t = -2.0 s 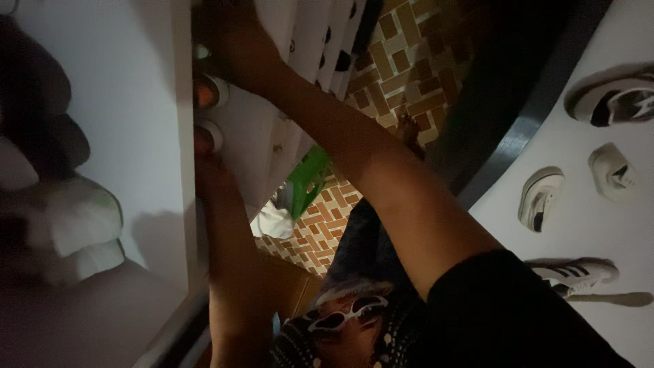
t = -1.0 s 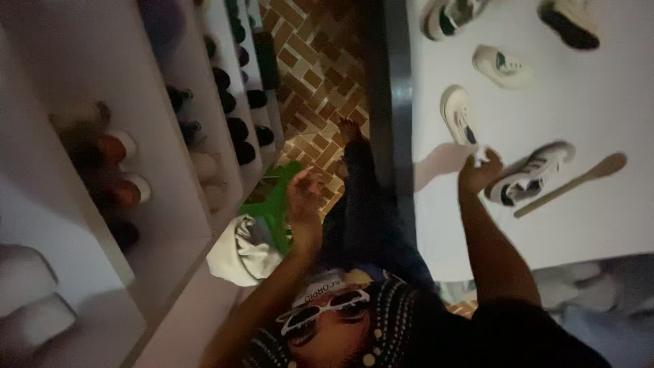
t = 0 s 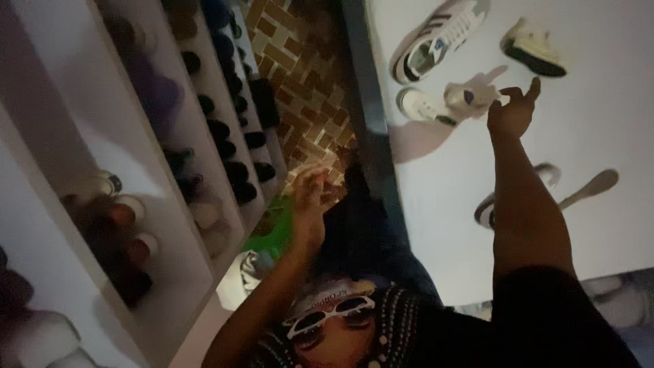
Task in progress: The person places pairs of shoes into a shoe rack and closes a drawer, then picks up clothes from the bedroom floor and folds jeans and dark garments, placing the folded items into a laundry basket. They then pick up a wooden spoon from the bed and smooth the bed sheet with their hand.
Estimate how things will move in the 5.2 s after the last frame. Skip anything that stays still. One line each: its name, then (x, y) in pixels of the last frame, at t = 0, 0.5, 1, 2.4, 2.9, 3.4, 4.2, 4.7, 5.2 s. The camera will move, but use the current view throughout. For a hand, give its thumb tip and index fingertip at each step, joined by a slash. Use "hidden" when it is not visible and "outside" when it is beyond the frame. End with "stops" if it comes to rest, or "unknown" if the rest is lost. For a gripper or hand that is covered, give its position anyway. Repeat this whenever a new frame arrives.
cream high-top sneaker: (534, 49) (530, 56) (513, 88) (227, 228) (174, 323) (156, 342) (210, 263) (180, 181) (142, 127)
left hand: (318, 180)/(320, 171) (347, 172)/(353, 169) (338, 177)/(345, 179) (193, 272)/(224, 233) outside/(160, 325) outside/(156, 324) (181, 262)/(214, 235) (110, 204)/(160, 164) (80, 154)/(136, 111)
right hand: (498, 103)/(505, 93) (492, 86)/(504, 56) (511, 77)/(532, 76) (251, 305)/(252, 280) outside outside (204, 357)/(190, 354) (166, 256)/(147, 200) (167, 158)/(159, 128)

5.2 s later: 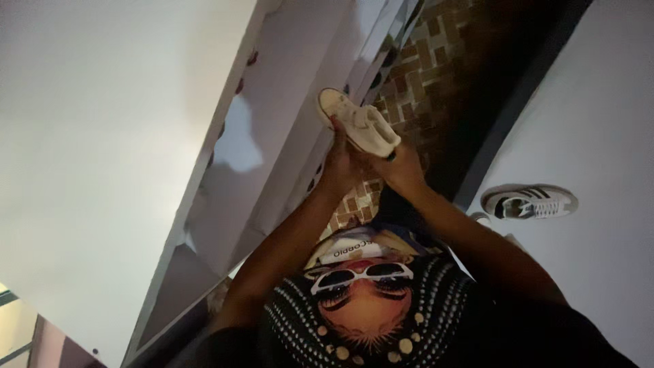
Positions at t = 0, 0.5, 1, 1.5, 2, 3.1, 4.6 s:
cream high-top sneaker: (358, 123) (317, 93) (305, 95) (294, 97) (284, 99) stops
small white shoe with blue insole: (480, 219) (480, 219) (480, 219) (480, 219) (480, 219) (486, 241) (319, 239)
left hand: (334, 119)/(368, 114) (290, 145)/(291, 146) (277, 155)/(279, 155) (275, 149)/(279, 148) (291, 162)/(296, 161) (385, 232)/(391, 229) (290, 257)/(324, 226)
right hand: (365, 156)/(370, 133) (303, 103)/(315, 75) (269, 107)/(269, 83) (353, 144)/(358, 123) (488, 214)/(500, 210) (503, 243)/(518, 241) (323, 330)/(337, 296)

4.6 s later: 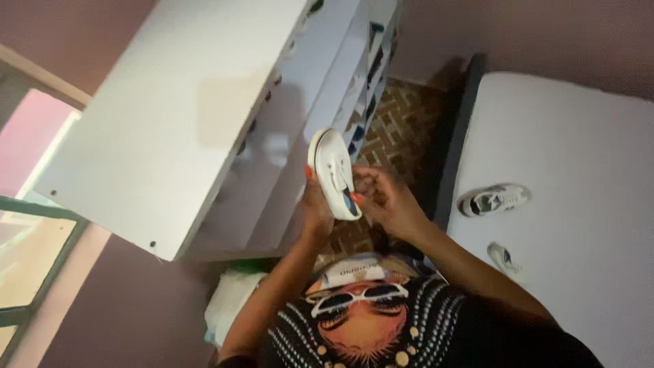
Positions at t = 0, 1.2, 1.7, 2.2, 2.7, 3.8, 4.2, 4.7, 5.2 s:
small white shoe with blue insole: (334, 174) (366, 177) (370, 203) (387, 190) (370, 191) (347, 172) (356, 167) (331, 104) (327, 99)
left hand: (316, 167)/(337, 163) (357, 193)/(361, 180) (370, 198)/(365, 191) (358, 212)/(367, 204) (349, 173)/(375, 175) (321, 163)/(345, 155) (323, 164)/(348, 163) (318, 167)/(342, 177) (308, 164)/(332, 168)
right hand: (352, 200)/(359, 163) (370, 190)/(376, 150) (372, 199)/(368, 183) (396, 188)/(391, 174) (383, 193)/(380, 175) (361, 200)/(374, 165) (370, 188)/(372, 178) (333, 119)/(335, 110) (304, 123)/(313, 108)

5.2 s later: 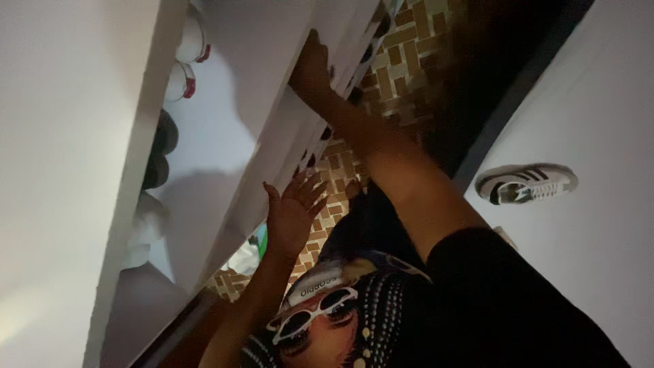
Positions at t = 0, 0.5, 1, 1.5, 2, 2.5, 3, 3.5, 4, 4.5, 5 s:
small white shoe with blue insole: (505, 235) (505, 235) (505, 235) (533, 236) (376, 178) (266, 236) (302, 163) (306, 1) (321, 49) (342, 140) (354, 196)
left hand: (265, 182)/(305, 169) (300, 151)/(338, 150) (366, 121)/(403, 134) (366, 126)/(400, 140) (347, 189)/(378, 175) (217, 260)/(271, 209) (267, 206)/(240, 175) (313, 73)/(303, 31) (295, 40)/(284, 25) (321, 153)/(313, 138) (344, 210)/(324, 207)
right hand: (276, 58)/(293, 31) (407, 171)/(412, 155) (489, 241)/(507, 242) (552, 231)/(552, 243) (380, 245)/(390, 228) (290, 302)/(298, 269) (328, 208)/(341, 196) (355, 62)/(370, 43) (353, 64)/(366, 34) (323, 142)/(313, 113) (361, 190)/(359, 176)

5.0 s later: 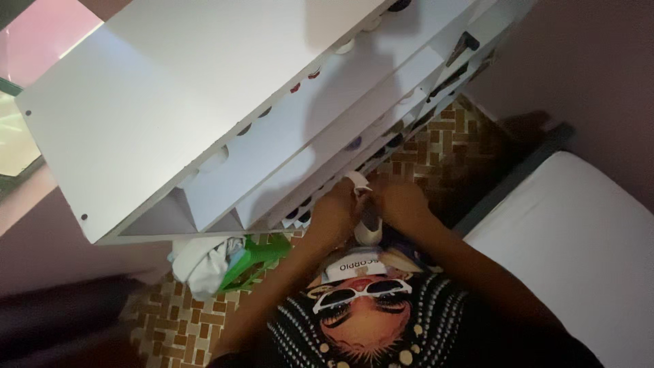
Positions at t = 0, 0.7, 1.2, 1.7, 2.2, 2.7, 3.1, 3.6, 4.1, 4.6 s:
small white shoe with blue insole: (364, 209) (360, 192) (422, 147) (464, 116) (428, 63) hidden hidden hidden hidden hidden
left hand: (365, 196)/(351, 193) (340, 187)/(343, 192) (367, 140)/(360, 137) (359, 109)/(353, 105) (354, 117)/(346, 115) (365, 143)/(355, 140) (355, 134)/(352, 135) (382, 133)/(373, 134) (346, 144)/(346, 141) (319, 170)/(318, 167)
right hand: (374, 199)/(375, 193) (366, 220)/(368, 178) (423, 172)/(425, 168) (461, 144)/(472, 135) (422, 93)/(427, 80) (371, 72)/(371, 64) (395, 88)/(398, 80) (374, 79)/(372, 74) (357, 102)/(354, 99) (325, 163)/(320, 159)

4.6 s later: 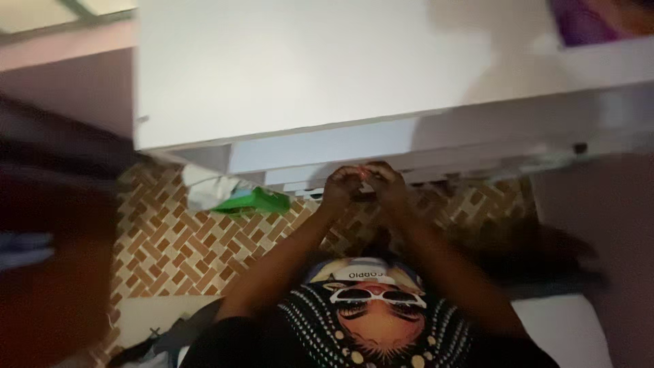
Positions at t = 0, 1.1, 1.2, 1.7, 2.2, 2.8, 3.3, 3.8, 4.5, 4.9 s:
left hand: (360, 179)/(360, 176) (165, 313)/(170, 310) (173, 322)/(175, 317) (181, 331)/(185, 323) outside outside outside outside (373, 340)/(369, 338) (403, 311)/(399, 312)
right hand: (368, 176)/(366, 169) (129, 160)/(145, 165) (131, 156)/(147, 158) (165, 231)/(166, 228) outside outside outside outside outside (377, 344)/(388, 352)

